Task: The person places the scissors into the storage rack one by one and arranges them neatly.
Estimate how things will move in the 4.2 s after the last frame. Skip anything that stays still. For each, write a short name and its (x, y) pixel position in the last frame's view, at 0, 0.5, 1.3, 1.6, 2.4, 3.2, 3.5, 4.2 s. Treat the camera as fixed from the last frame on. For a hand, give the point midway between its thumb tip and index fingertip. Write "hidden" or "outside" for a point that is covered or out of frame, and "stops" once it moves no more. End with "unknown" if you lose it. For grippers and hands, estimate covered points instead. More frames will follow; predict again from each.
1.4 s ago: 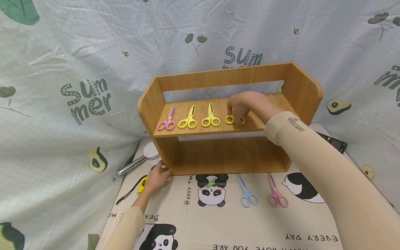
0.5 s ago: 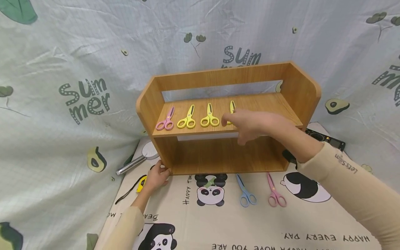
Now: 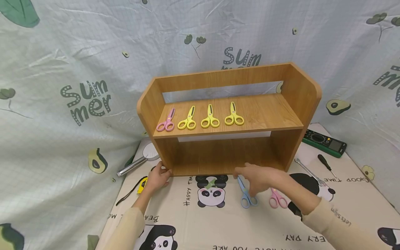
blue scissors: (246, 194) (244, 194) (245, 193) (245, 193) (244, 193) (242, 195) (243, 193) (250, 174)
right hand: (239, 189) (246, 204) (247, 201) (246, 201) (245, 202) (244, 204) (245, 203) (252, 186)

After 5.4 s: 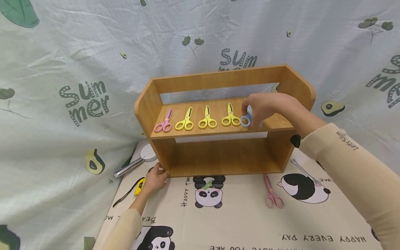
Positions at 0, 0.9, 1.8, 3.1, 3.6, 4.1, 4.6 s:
right hand: (248, 122) (250, 118) (250, 117) (265, 191) (269, 198) stops

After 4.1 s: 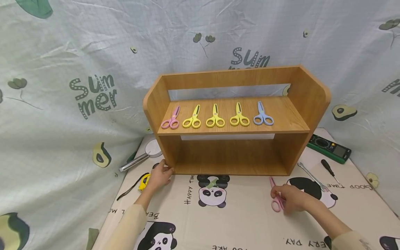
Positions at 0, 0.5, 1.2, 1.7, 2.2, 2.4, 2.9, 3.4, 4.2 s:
pink scissors: (276, 197) (276, 196) (278, 198) (282, 194) (287, 182) (289, 174) (294, 148) (285, 116) hidden
right hand: (276, 204) (274, 205) (276, 209) (281, 205) (287, 194) (290, 188) (293, 160) (283, 126) unknown

